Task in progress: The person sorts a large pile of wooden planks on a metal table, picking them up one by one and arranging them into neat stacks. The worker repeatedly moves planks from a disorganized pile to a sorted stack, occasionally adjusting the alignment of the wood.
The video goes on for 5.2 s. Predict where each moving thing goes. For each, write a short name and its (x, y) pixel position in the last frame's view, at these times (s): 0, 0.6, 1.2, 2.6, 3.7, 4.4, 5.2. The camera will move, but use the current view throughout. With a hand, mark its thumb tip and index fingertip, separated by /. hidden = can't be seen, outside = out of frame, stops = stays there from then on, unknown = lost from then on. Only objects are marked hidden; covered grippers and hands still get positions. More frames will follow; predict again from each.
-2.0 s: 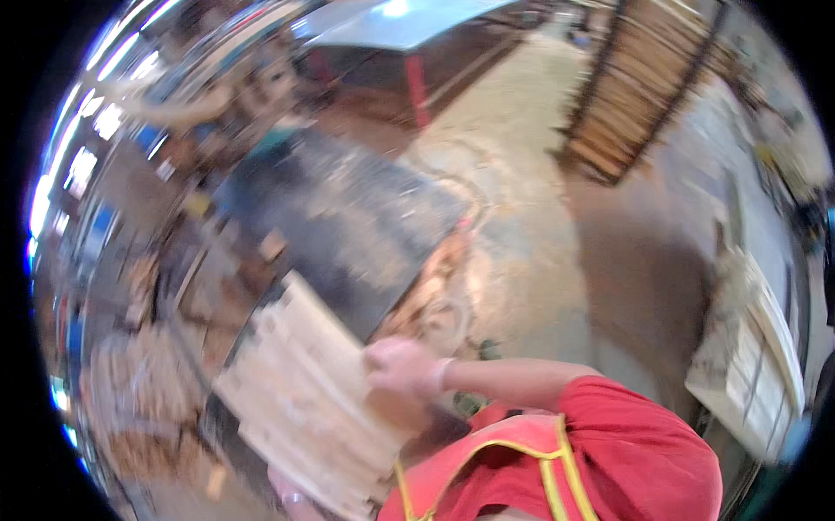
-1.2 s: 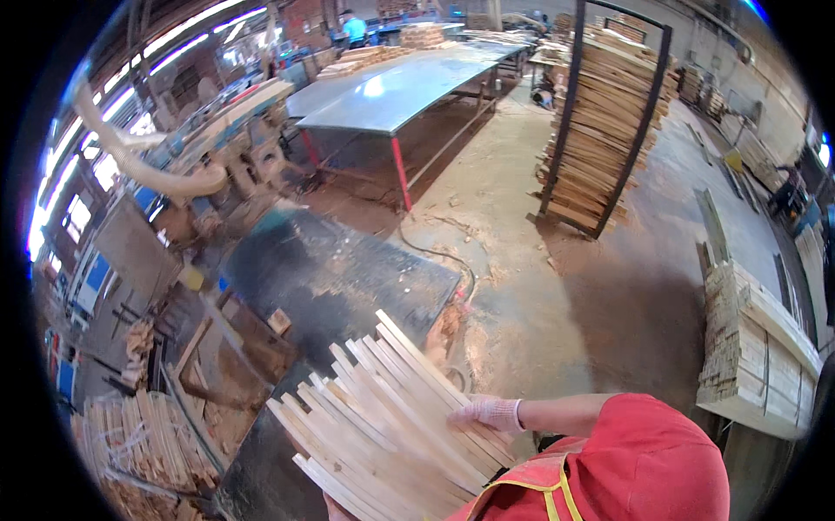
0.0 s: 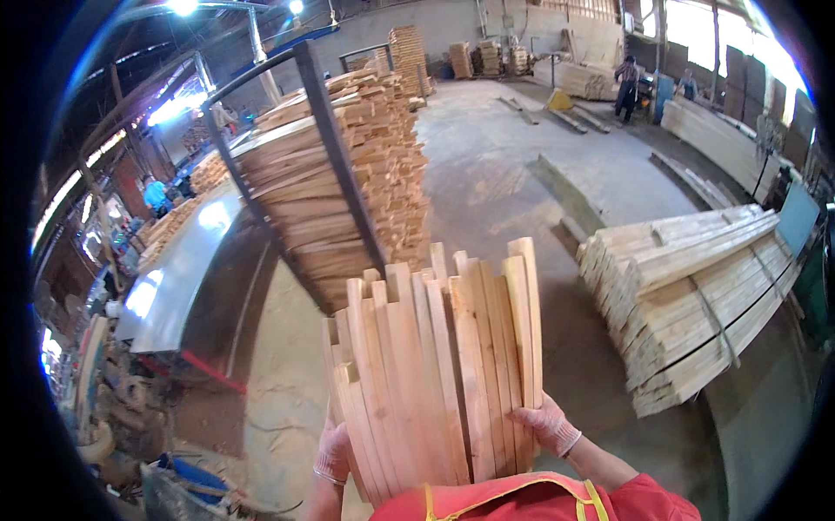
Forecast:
bundle of pale wooden planks: (437, 371) (517, 178) (498, 122) (470, 83) (434, 77) (406, 77) (362, 90)
left hand: (355, 416)/(351, 394) (467, 193)/(458, 186) (469, 133)/(459, 134) (459, 84)/(452, 89) (429, 81)/(421, 85) (402, 81)/(396, 83) (365, 90)/(359, 96)
right hand: (509, 412)/(510, 386) (562, 211)/(561, 208) (532, 138)/(531, 141) (493, 91)/(492, 94) (450, 80)/(448, 83) (420, 78)/(417, 81) (373, 91)/(370, 94)

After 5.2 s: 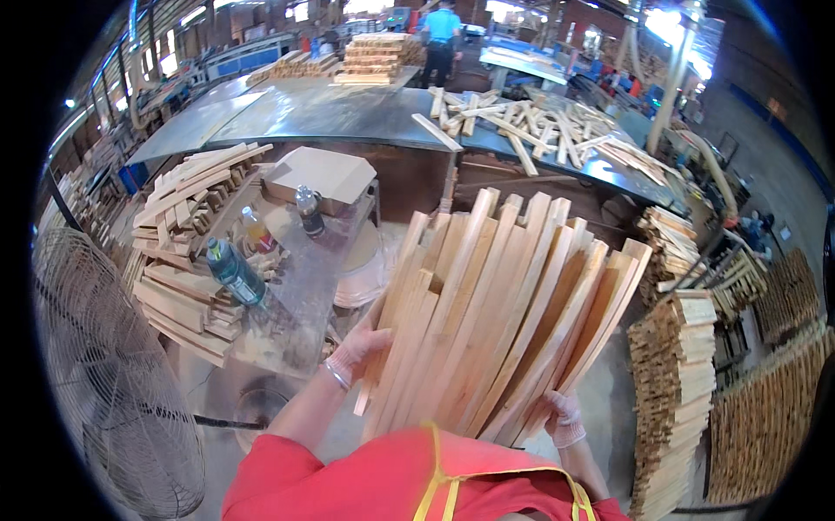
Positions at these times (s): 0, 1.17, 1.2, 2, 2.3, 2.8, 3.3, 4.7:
bundle of pale wooden planks: (496, 319) (422, 113) (422, 111) (393, 102) (381, 112) (385, 93) stops
pale wooden plank: hidden hidden hidden hidden (440, 189) (440, 189) (427, 177) (401, 135)
left hand: (398, 337)/(398, 295) (384, 123)/(370, 126) (385, 120)/(371, 124) (365, 106)/(360, 114) (354, 116)/(354, 123) (359, 95)/(357, 99) (364, 120)/(359, 118) (402, 124)/(401, 125)
right hand: (545, 397)/(546, 375) (463, 134)/(457, 137) (463, 132)/(456, 135) (421, 110)/(418, 116) (404, 118)/(399, 118) (404, 94)/(412, 97) (420, 147)/(429, 138) (412, 121)/(430, 126)

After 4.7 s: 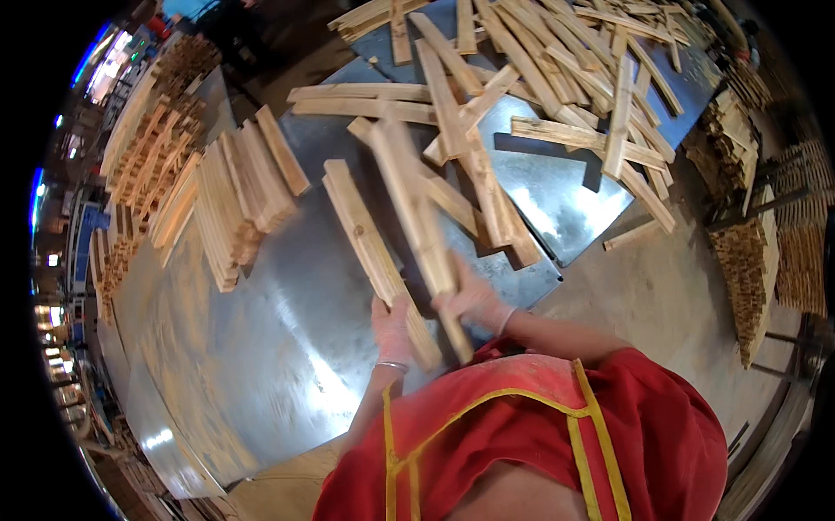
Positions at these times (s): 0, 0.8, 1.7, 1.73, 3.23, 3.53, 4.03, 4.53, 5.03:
pale wooden plank: (376, 260) (364, 284) (370, 323) (367, 321) (377, 332) (377, 332) (377, 332) (377, 332) hidden
pale wooden plank: (420, 234) (391, 273) (383, 319) (381, 317) (391, 326) (391, 326) (391, 326) (391, 326) hidden
pale wooden plank: (618, 117) (562, 107) (404, 314) (404, 312) (408, 309) (408, 309) (408, 309) (408, 309) hidden
pale wooden plank: hidden hidden hidden hidden (439, 271) (433, 295) (422, 299) (422, 299) hidden
pale wooden plank: (424, 180) (424, 180) (424, 180) (424, 180) (424, 180) (424, 180) (425, 220) (423, 251) (368, 316)
pale wooden plank: (472, 115) (472, 115) (472, 115) (472, 115) (472, 115) (472, 115) (472, 115) (475, 170) (426, 302)
left hand: (405, 299)/(391, 286) (431, 329)/(384, 318) (399, 354)/(382, 344) (398, 354)/(378, 345) (492, 317)/(481, 308) (449, 346)/(412, 348) (453, 333)/(415, 333) (470, 301)/(468, 293) (464, 359)/(452, 349)
right hand: (436, 300)/(457, 250) (615, 158)/(617, 130) (440, 342)/(432, 319) (442, 323)/(434, 300) (497, 270)/(486, 246) (463, 335)/(463, 306) (478, 253)/(459, 226) (469, 193)/(469, 154) (450, 324)/(434, 302)

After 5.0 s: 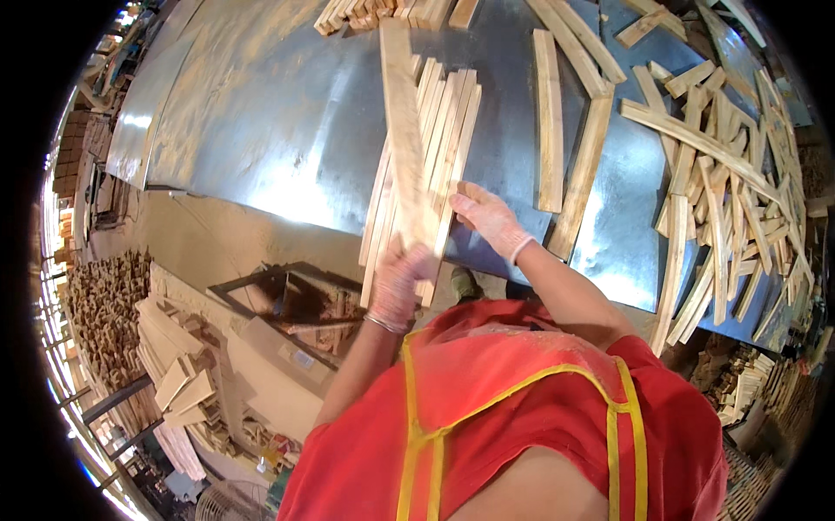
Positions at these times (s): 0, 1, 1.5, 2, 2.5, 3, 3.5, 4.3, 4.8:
pale wooden plank: (404, 137) (395, 197) (395, 197) (395, 197) (395, 197) (395, 197) (395, 197) hidden hidden
pale wooden plank: (548, 120) (542, 73) (529, 61) (511, 143) (476, 166) (476, 166) hidden hidden hidden
pair of pale wooden planks: (577, 42) (577, 42) (563, 12) (532, 151) (493, 169) (515, 183) (515, 183) hidden hidden
pale wooden plank: (583, 169) (583, 169) (583, 169) (583, 169) (583, 169) (571, 169) (509, 153) (470, 155) (470, 155)
long pale wooden plank: (702, 143) (702, 143) (702, 143) (702, 143) (702, 143) (694, 152) (661, 238) (662, 151) (662, 151)
pale wooden plank: hidden hidden hidden hidden hidden hidden hidden (757, 167) (760, 129)
left hand: (428, 249)/(427, 235) (532, 170)/(515, 155) (522, 152)/(508, 139) (501, 237)/(514, 232) (458, 254)/(434, 216) (569, 259)/(562, 218) (503, 232)/(487, 207) (593, 122)/(595, 91) (627, 47)/(616, 33)
right hand: (449, 216)/(455, 193) (551, 99)/(555, 74) (568, 68)/(574, 51) (536, 183)/(520, 179) (496, 219)/(496, 194) (700, 162)/(702, 149) (670, 267)/(661, 243) (755, 192)/(768, 189) (759, 162)/(760, 159)

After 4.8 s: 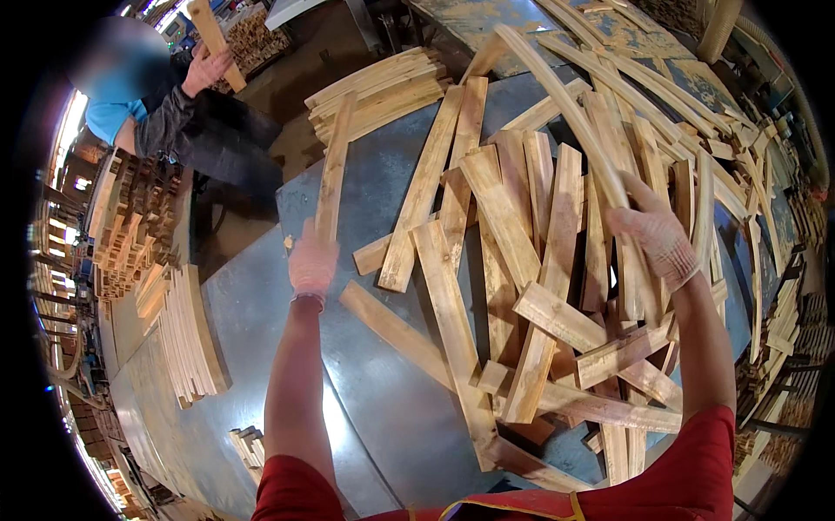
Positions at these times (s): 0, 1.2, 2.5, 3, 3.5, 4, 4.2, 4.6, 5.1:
pale wooden plank: (334, 169) (356, 264) hidden hidden hidden hidden hidden hidden hidden
pale wooden plank: (581, 130) (361, 260) hidden hidden hidden hidden hidden hidden hidden
pale wooden plank: hidden (518, 51) (452, 232) hidden hidden hidden hidden hidden hidden
left hand: (335, 246)/(319, 233) (383, 352)/(399, 332) (421, 391)/(391, 361) (409, 406)/(379, 382) (414, 407)/(384, 382) (418, 418)/(392, 393) (412, 488)/(388, 471) outside/(381, 513) (503, 458)/(472, 440)
right hand: (614, 213)/(618, 178) (656, 108)/(638, 104) (445, 311)/(465, 262) (458, 76)/(476, 45) (537, 95)/(541, 97) (580, 470)/(622, 399) unknown

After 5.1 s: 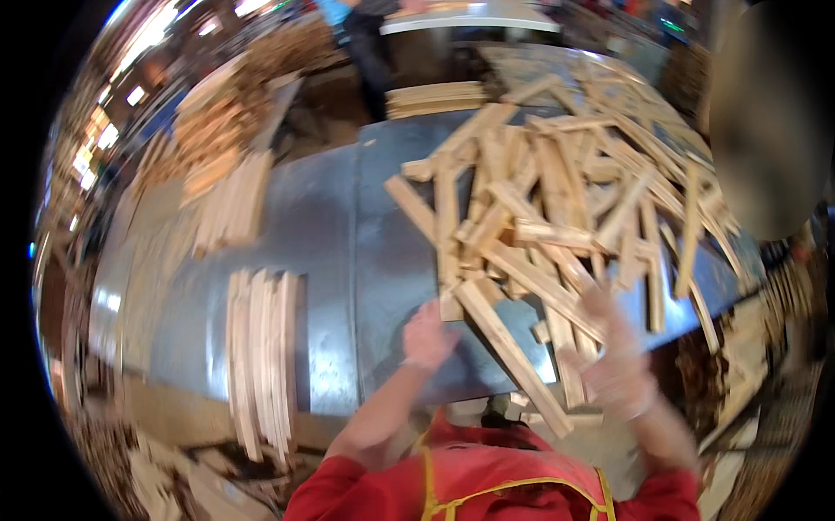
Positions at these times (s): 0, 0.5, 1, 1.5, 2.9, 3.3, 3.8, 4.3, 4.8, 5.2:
pale wooden plank: (513, 354) (428, 284) (403, 339) (366, 337) (297, 359) (297, 359) (297, 359) (297, 359) hidden hidden
long pale wooden plank: hidden hidden hidden (550, 299) (424, 326) (495, 337) (495, 337) (495, 337) hidden hidden
short wooden plank: hidden hidden hidden (376, 7) (376, 7) (376, 7) (345, 261) (517, 355) (740, 345) (764, 377)
left hand: (457, 334)/(437, 304) (440, 382)/(437, 357) (398, 421)/(402, 407) (362, 390)/(357, 372) (408, 386)/(414, 373) (377, 357)/(361, 344) (369, 311)/(368, 303) (430, 384)/(446, 361) (533, 317)/(545, 274) (626, 298)/(635, 267)
right hand: (560, 363)/(591, 290) (502, 374)/(505, 346) (407, 373)/(402, 370) (428, 353)/(436, 338) (423, 412)/(419, 406) (560, 233)/(562, 219) (518, 332)/(514, 310) (558, 378)/(553, 334) (682, 405)/(701, 390) (741, 385)/(740, 382)

